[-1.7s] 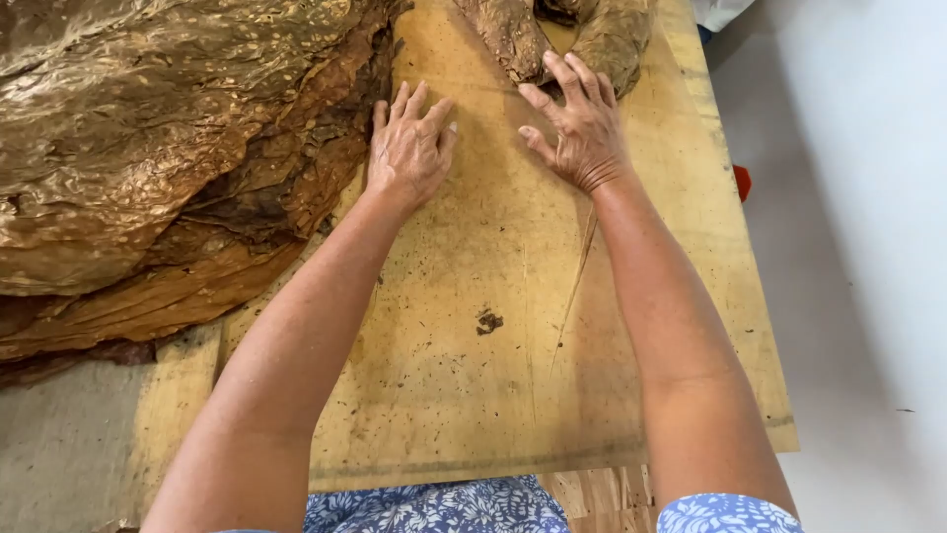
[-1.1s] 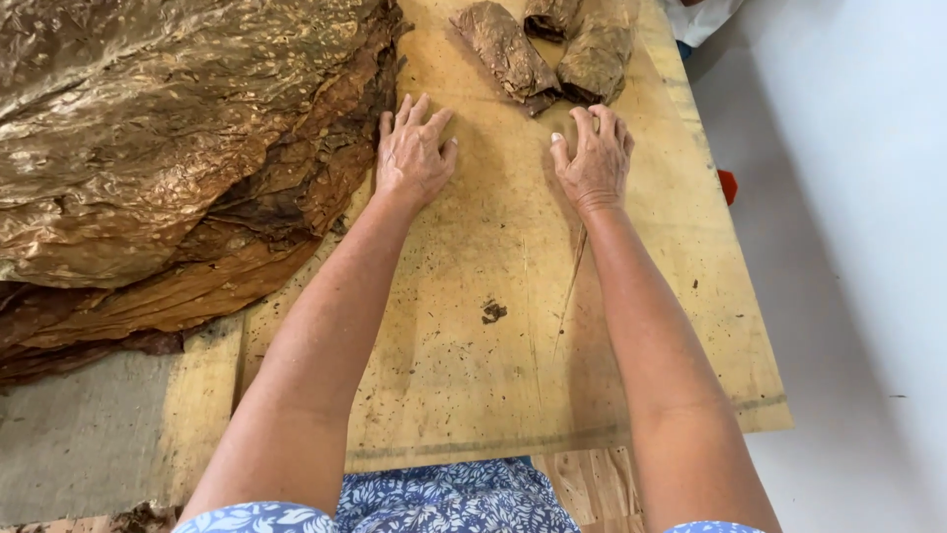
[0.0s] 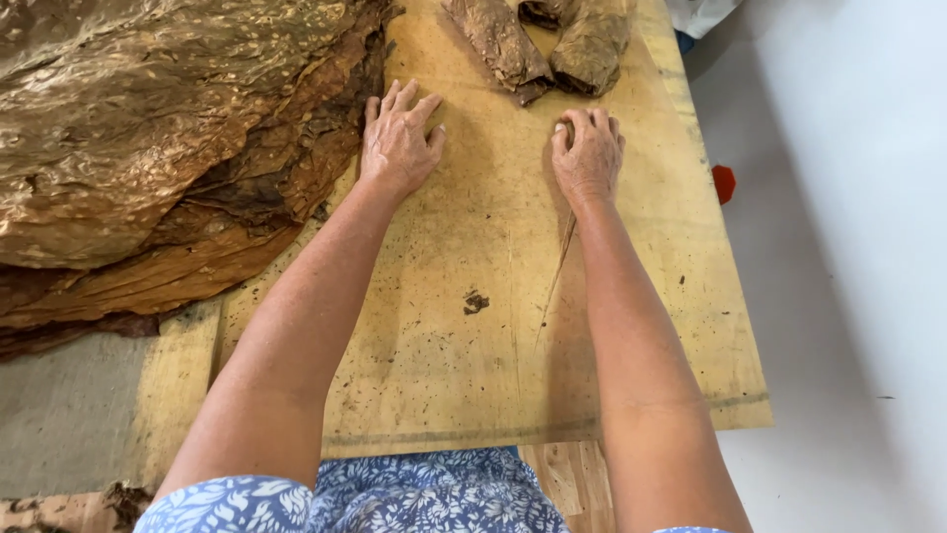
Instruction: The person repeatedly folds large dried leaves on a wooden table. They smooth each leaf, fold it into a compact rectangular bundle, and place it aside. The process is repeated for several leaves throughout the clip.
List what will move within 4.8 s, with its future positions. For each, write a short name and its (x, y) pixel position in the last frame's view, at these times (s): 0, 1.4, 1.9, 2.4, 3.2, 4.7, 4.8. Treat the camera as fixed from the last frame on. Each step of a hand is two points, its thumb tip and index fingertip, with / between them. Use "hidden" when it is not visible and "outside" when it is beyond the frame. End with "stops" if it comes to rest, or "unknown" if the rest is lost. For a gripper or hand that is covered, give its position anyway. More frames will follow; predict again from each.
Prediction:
speckled olive-brown dried leaf: (148, 118) (133, 18) (137, 53) (382, 132) (500, 254) (527, 251) (525, 255)
left hand: (439, 130)/(440, 98) outside unknown
right hand: (562, 127)/(565, 124) (348, 98)/(371, 27) (356, 16)/(321, 5) (681, 97)/(683, 68) (715, 174)/(729, 185) (681, 176)/(672, 167) (695, 172)/(693, 149)

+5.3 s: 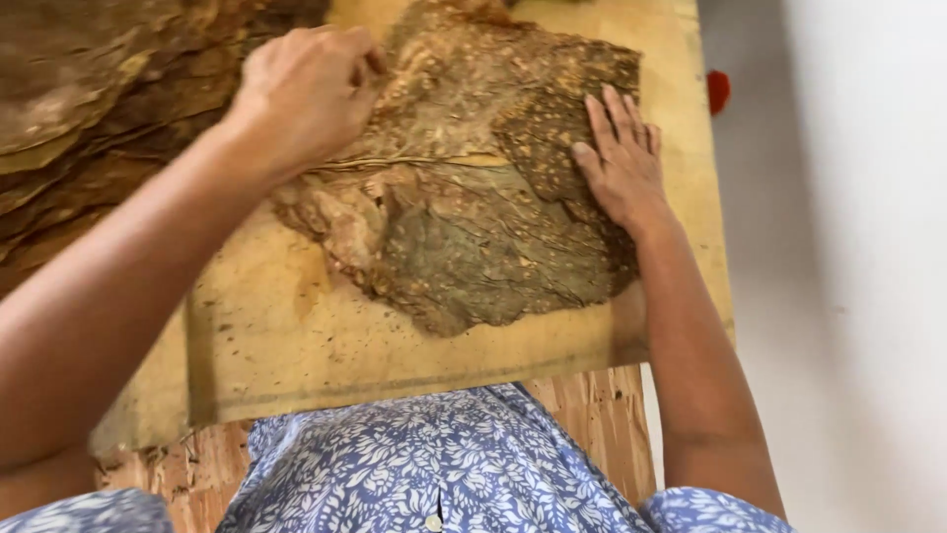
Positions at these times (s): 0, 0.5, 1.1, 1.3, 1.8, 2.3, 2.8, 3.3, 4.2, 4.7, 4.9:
speckled olive-brown dried leaf: (466, 170) (454, 154) (469, 151) (477, 152) (510, 180) (477, 175) (459, 152) (462, 143) (472, 148) (531, 140) (542, 145)
left hand: (364, 89)/(382, 74) (220, 170)/(216, 136) (249, 176)/(253, 146) (281, 156)/(258, 158) (494, 121)/(491, 107) (434, 148)/(419, 74) (362, 97)/(326, 44) (379, 146)/(347, 129) (359, 109)/(364, 113) (525, 119)/(532, 67) (564, 138)/(580, 88)
right hand: (580, 135)/(590, 91) (393, 163)/(407, 172) (407, 166)/(407, 165) (409, 167)/(410, 159) (517, 65)/(481, 103) (462, 136)/(441, 127) (423, 108)/(408, 103) (424, 108)/(395, 71) (393, 125)/(393, 76) (560, 111)/(519, 94) (639, 97)/(575, 89)

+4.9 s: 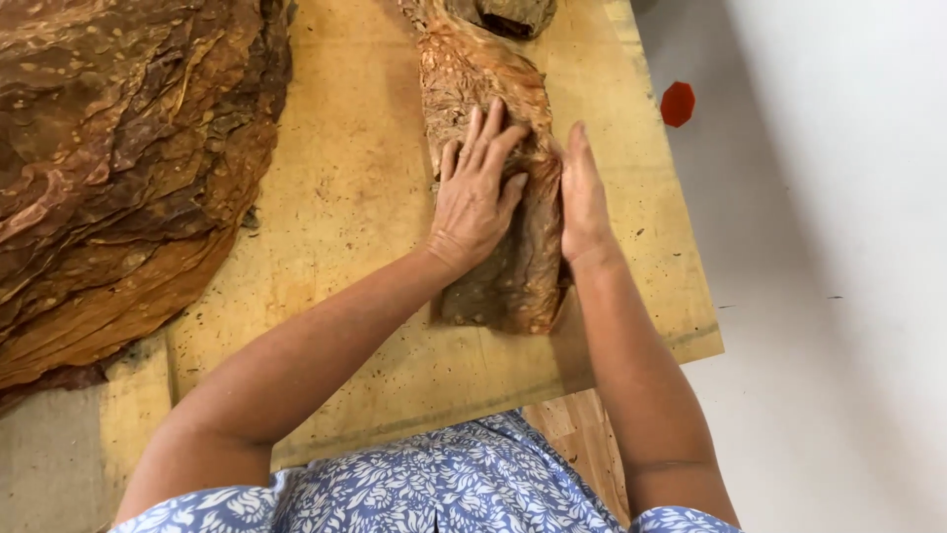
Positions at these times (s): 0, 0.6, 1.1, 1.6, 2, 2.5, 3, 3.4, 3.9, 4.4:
speckled olive-brown dried leaf: (496, 185) (505, 188) (498, 188) (502, 193) (463, 202) (446, 206) (444, 184) (442, 189) (443, 173) (427, 152)
left hand: (516, 176)/(524, 129) (536, 194)/(528, 135) (535, 203)/(519, 147) (457, 316)/(494, 232) (419, 323)/(458, 297) (416, 294)/(441, 285) (422, 329)/(432, 256) (417, 271)/(416, 248) (414, 276)/(426, 238) (402, 175)/(397, 188)
right hand: (575, 133)/(520, 130) (527, 121)/(529, 107) (499, 115)/(494, 83) (506, 117)/(502, 80) (467, 139)/(478, 99) (531, 273)/(503, 244) (492, 286)/(490, 263) (484, 298)/(487, 262) (484, 253)/(463, 240) (449, 252)/(432, 205)

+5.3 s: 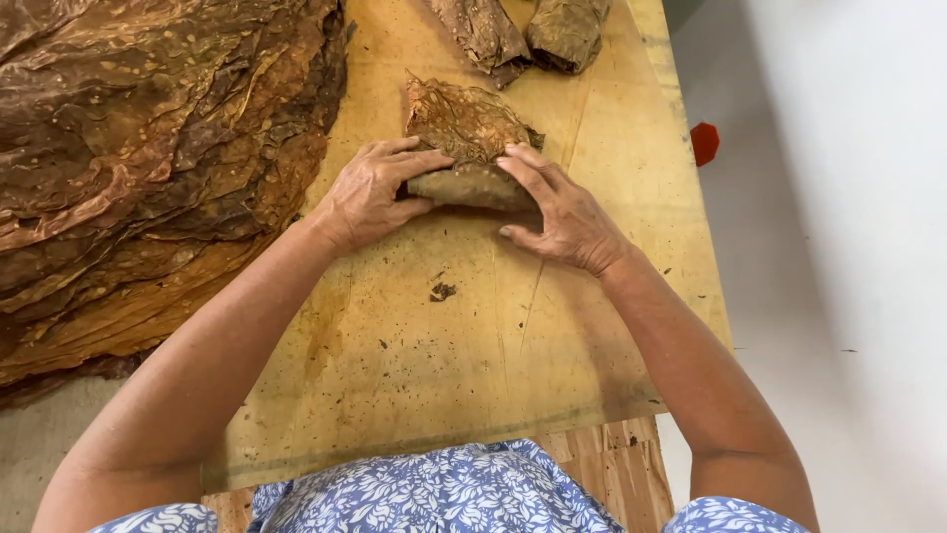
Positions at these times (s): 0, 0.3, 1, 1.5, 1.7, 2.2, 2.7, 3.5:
speckled olive-brown dried leaf: (471, 152) (472, 161) (469, 172) (471, 154) (470, 156) (468, 163) (473, 132) (454, 142)
left hand: (431, 208)/(447, 161) (451, 233)/(449, 150) (455, 134)/(465, 142) (472, 168)/(463, 133) (451, 175)/(457, 140) (458, 237)/(458, 165) (451, 102)/(433, 112) (449, 128)/(446, 90)
right hand: (494, 234)/(494, 161) (513, 222)/(506, 173) (482, 210)/(487, 193) (480, 163)/(488, 133) (489, 187)/(497, 131) (495, 211)/(478, 187) (499, 99)/(495, 94) (454, 145)/(456, 101)

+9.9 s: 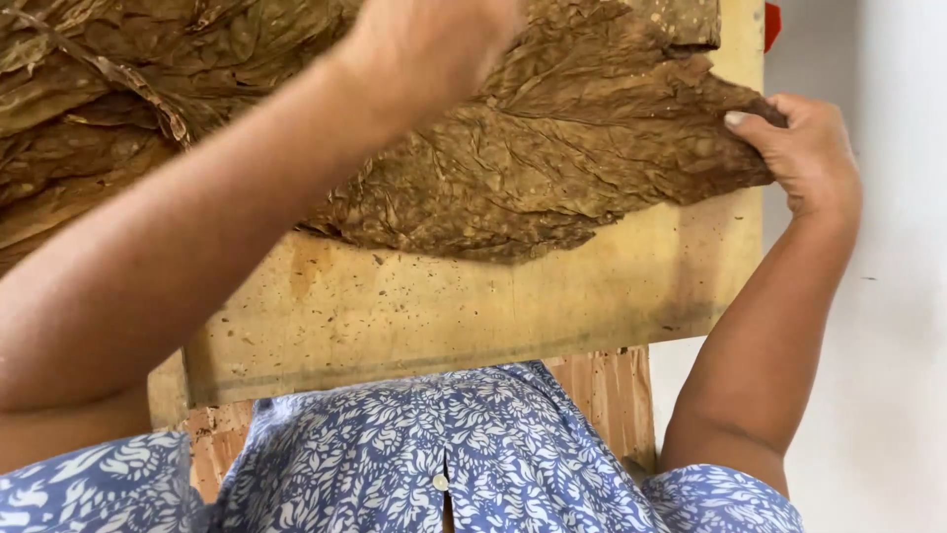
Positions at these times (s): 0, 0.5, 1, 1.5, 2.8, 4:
wrinkled brown dried leaf: (459, 133) (383, 122) (376, 119) (386, 113) (367, 99) (414, 109)
left hand: (464, 12)/(463, 22) outside/(527, 77) (473, 92)/(487, 71) (424, 110)/(430, 51) (191, 104)/(140, 92) (199, 104)/(195, 111)
right hand: (731, 117)/(731, 120) (500, 75)/(503, 93) outside/(529, 25) (499, 103)/(517, 39) (384, 129)/(354, 87) (510, 127)/(515, 54)

